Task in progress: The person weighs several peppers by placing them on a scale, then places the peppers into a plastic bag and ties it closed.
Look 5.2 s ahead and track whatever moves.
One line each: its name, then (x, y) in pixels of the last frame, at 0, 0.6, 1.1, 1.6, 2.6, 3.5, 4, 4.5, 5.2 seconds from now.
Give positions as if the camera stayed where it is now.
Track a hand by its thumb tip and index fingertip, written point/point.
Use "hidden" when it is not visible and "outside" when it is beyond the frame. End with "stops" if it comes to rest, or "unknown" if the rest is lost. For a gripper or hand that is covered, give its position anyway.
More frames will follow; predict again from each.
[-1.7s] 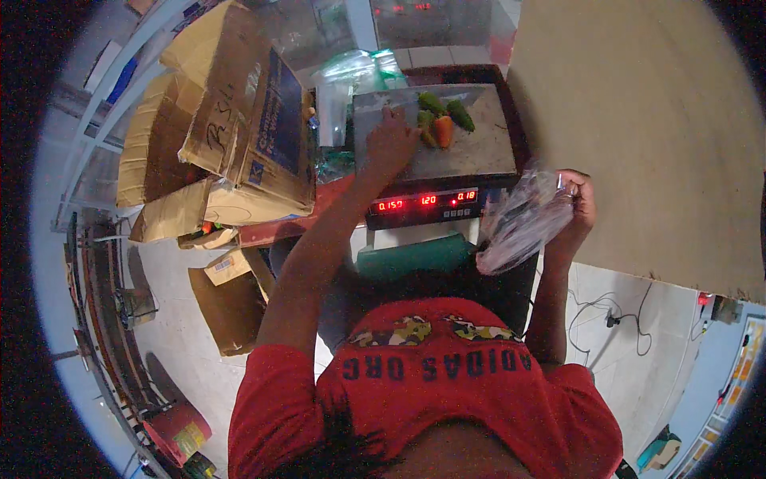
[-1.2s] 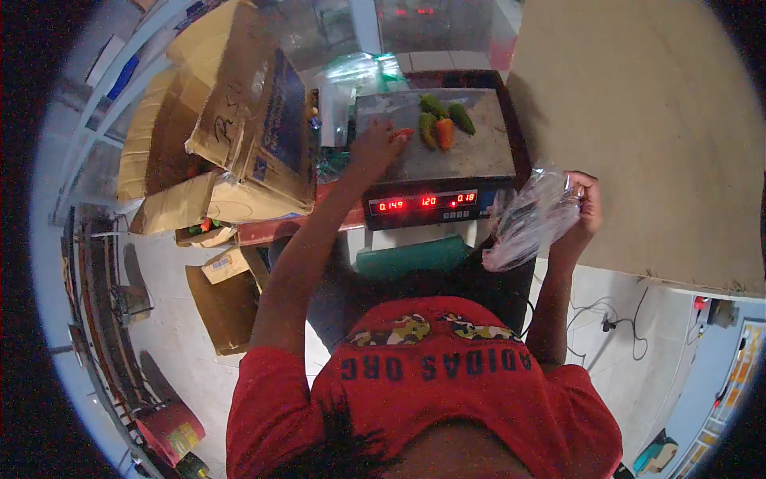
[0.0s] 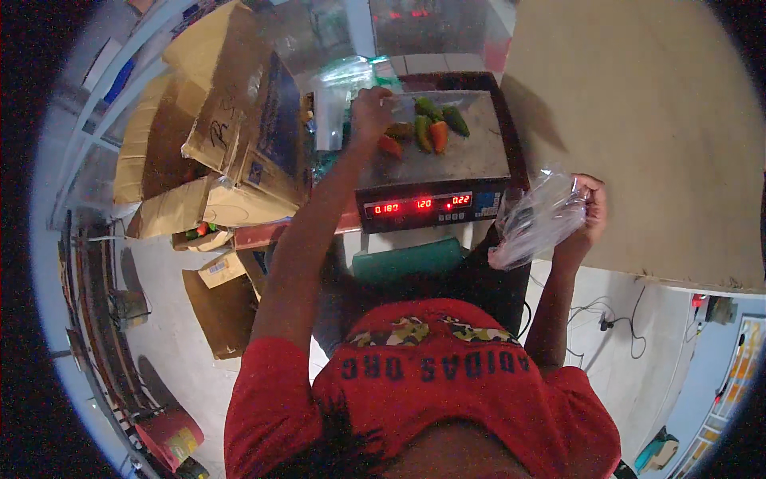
clear plastic bag: (537, 219) (527, 220) (435, 222) (410, 211) (397, 227) (407, 224) (403, 217) (409, 209) (425, 202)
slender yellow-green pepper: (424, 133) (424, 133) (424, 133) (424, 133) (423, 136) (450, 78) hidden hidden hidden
green pepper: (429, 109) (429, 109) (429, 109) (429, 109) (429, 109) (429, 109) (431, 115) (436, 105) (427, 209)
left hand: (394, 100)/(391, 95) (380, 137)/(376, 126) (422, 220)/(416, 187) (383, 213)/(391, 195) (362, 225)/(375, 210) (376, 221)/(385, 207) (379, 214)/(385, 199) (387, 198)/(393, 192) (409, 213)/(421, 192)
right hand: (577, 191)/(577, 183) (566, 187)/(563, 180) (460, 189)/(460, 166) (440, 199)/(444, 179) (427, 136)/(416, 124) (444, 87)/(442, 78) (424, 107)/(421, 91) (442, 100)/(437, 88) (425, 210)/(424, 200)

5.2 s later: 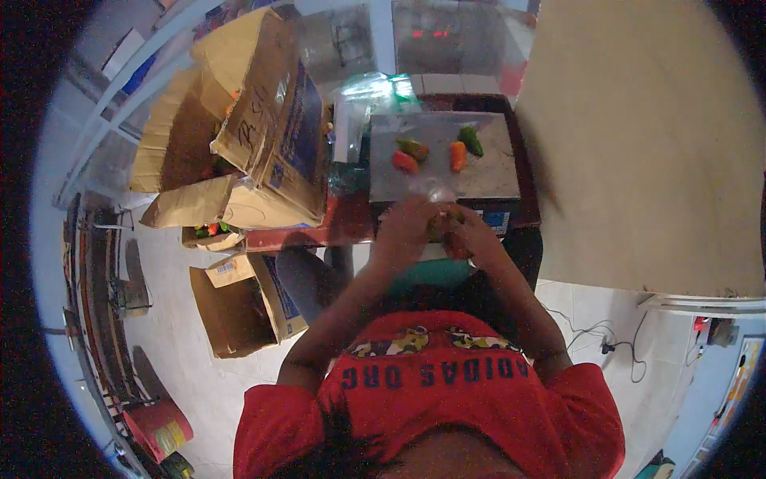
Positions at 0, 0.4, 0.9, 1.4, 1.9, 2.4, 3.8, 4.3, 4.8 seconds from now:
clear plastic bag: (437, 217) (435, 203) (456, 201) (392, 222) (403, 218) (415, 219) (410, 224) (399, 217) (381, 228)
green pepper: (438, 224) (443, 219) (463, 183) (433, 203) (404, 224) hidden hidden hidden hidden
dark green pepper: (470, 141) (470, 141) (470, 141) (470, 141) (470, 141) (470, 141) (463, 158) (419, 195) (373, 233)
left hand: (421, 227)/(434, 208) (424, 223)/(415, 211) (444, 235)/(440, 226) (370, 199)/(377, 198) (373, 203)/(379, 199) (395, 216)/(398, 209) (371, 208)/(379, 204) (395, 216)/(392, 204) (349, 206)/(359, 204)
right hand: (436, 224)/(435, 215) (450, 193)/(437, 190) (461, 199)/(455, 192) (399, 257)/(392, 233) (418, 247)/(423, 241) (417, 229)/(404, 209) (458, 168)/(467, 145) (392, 234)/(396, 221) (399, 159)/(398, 141)

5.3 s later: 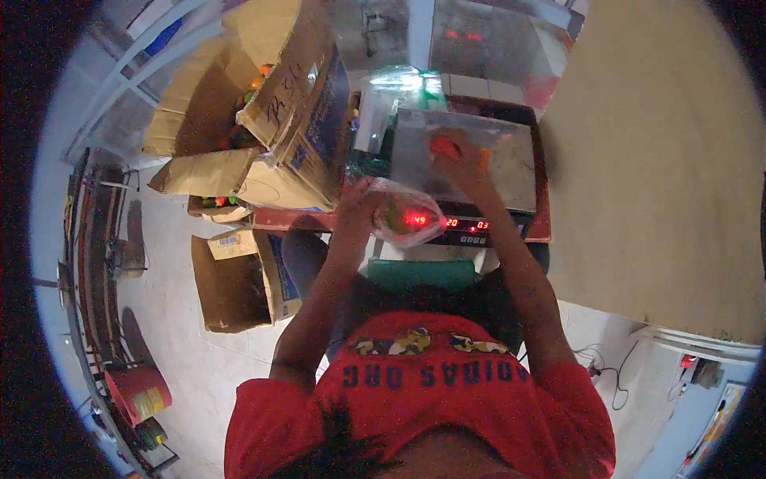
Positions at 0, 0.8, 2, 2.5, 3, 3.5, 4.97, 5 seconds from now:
clear plastic bag: (407, 216) (431, 198) (417, 166) (421, 170) (428, 170) (470, 210) (463, 222) (463, 221)
orange pepper: (483, 159) (483, 159) (494, 136) (424, 172) (423, 170) (475, 221) hidden hidden
left hand: (383, 190)/(386, 183) (417, 200)/(422, 189) (394, 131)/(402, 126) (408, 147)/(418, 134) (390, 142)/(402, 133) (446, 192)/(444, 172) (453, 242)/(456, 229) (455, 242)/(457, 228)
right hand: (432, 175)/(430, 159) (424, 202)/(417, 198) (492, 147)/(502, 130) (437, 184)/(425, 161) (450, 188)/(451, 171) (508, 178)/(510, 156) (504, 192)/(503, 175) (503, 191)/(502, 175)

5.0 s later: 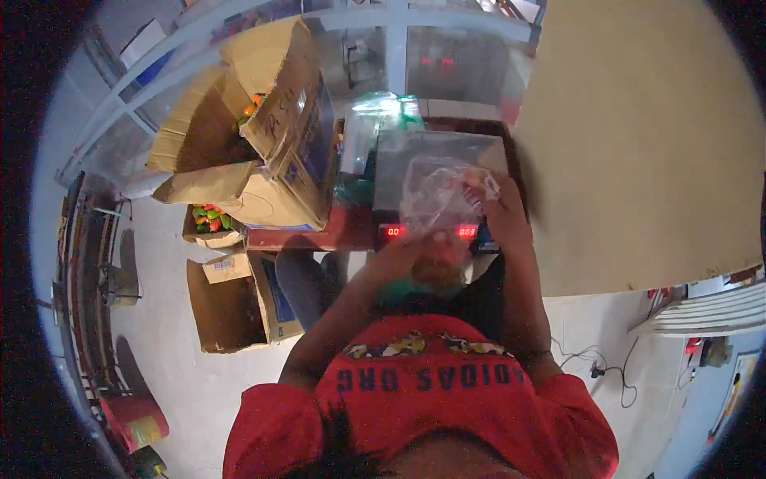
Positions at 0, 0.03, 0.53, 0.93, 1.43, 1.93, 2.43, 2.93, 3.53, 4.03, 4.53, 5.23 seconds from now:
clear plastic bag: (442, 224) (442, 223) (449, 220) (433, 232) (434, 230) (451, 225) (450, 237) (458, 228) (435, 243) (421, 250) (420, 246) (408, 250)
left hand: (435, 243)/(437, 234) (436, 243)/(438, 233) (430, 248)/(434, 242) (424, 245)/(428, 242) (419, 252)/(424, 246) (433, 243)/(438, 247) (442, 252)/(450, 251) (433, 245)/(445, 234) (429, 246)/(435, 245) (420, 238)/(427, 237) (416, 243)/(425, 233) (403, 256)/(410, 236)
right hand: (475, 191)/(473, 176) (475, 190)/(472, 176) (508, 161)/(489, 172) (451, 225)/(456, 203) (478, 188)/(476, 187) (434, 241)/(437, 214) (438, 230)/(431, 214) (468, 229)/(455, 199) (438, 192)/(435, 212) (472, 172)/(464, 190) (536, 166)/(523, 174) (443, 261)/(449, 263)

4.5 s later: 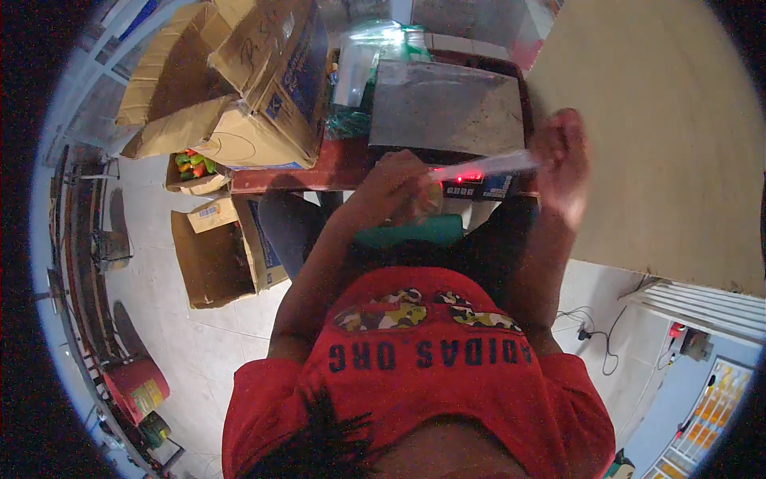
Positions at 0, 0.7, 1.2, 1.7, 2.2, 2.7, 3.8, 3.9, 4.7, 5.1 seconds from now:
clear plastic bag: (425, 192) (409, 193) (395, 196) (439, 193) (451, 185) (444, 198) (416, 204) (420, 198) (423, 192) (421, 200)
left hand: (419, 186)/(430, 175) (402, 199)/(412, 177) (386, 189)/(401, 174) (431, 174)/(437, 156) (448, 161)/(470, 129) (455, 184)/(475, 129) (421, 183)/(425, 169) (415, 182)/(425, 161) (413, 186)/(422, 173) (414, 197)/(415, 188)
right hand: (568, 116)/(553, 122) (449, 209)/(455, 211) (481, 210)/(483, 209) (457, 225)/(455, 132) (500, 175)/(471, 143) (432, 177)/(426, 154) (448, 143)/(442, 160) (453, 148)/(446, 160) (447, 184)/(446, 160) (474, 217)/(475, 213)

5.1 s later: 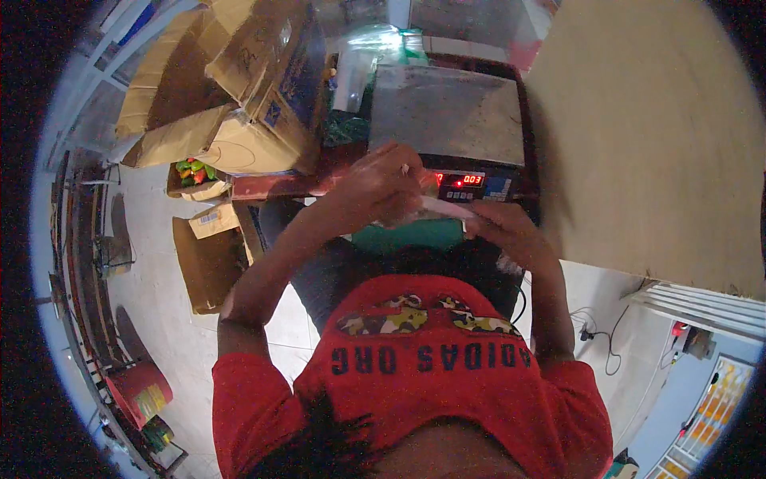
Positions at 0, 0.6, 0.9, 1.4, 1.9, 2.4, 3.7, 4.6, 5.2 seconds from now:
clear plastic bag: (419, 206) (424, 212) (420, 218) (427, 207) (424, 183) (420, 156) (432, 144) (474, 125) (498, 169)
left hand: (412, 203)/(413, 194) (424, 178)/(429, 181) (432, 178)/(436, 188) (446, 198)/(437, 194) (428, 177)/(435, 162) (407, 165)/(426, 144) (420, 133)/(419, 122) (454, 113)/(454, 104) (497, 132)/(490, 120)
right hand: (472, 222)/(473, 218) (490, 190)/(489, 193) (492, 187)/(494, 191) (504, 173)/(503, 168) (507, 187)/(505, 189) (535, 206)/(528, 210) (490, 150)/(489, 158) (468, 160)/(463, 165) (481, 136)/(466, 130)

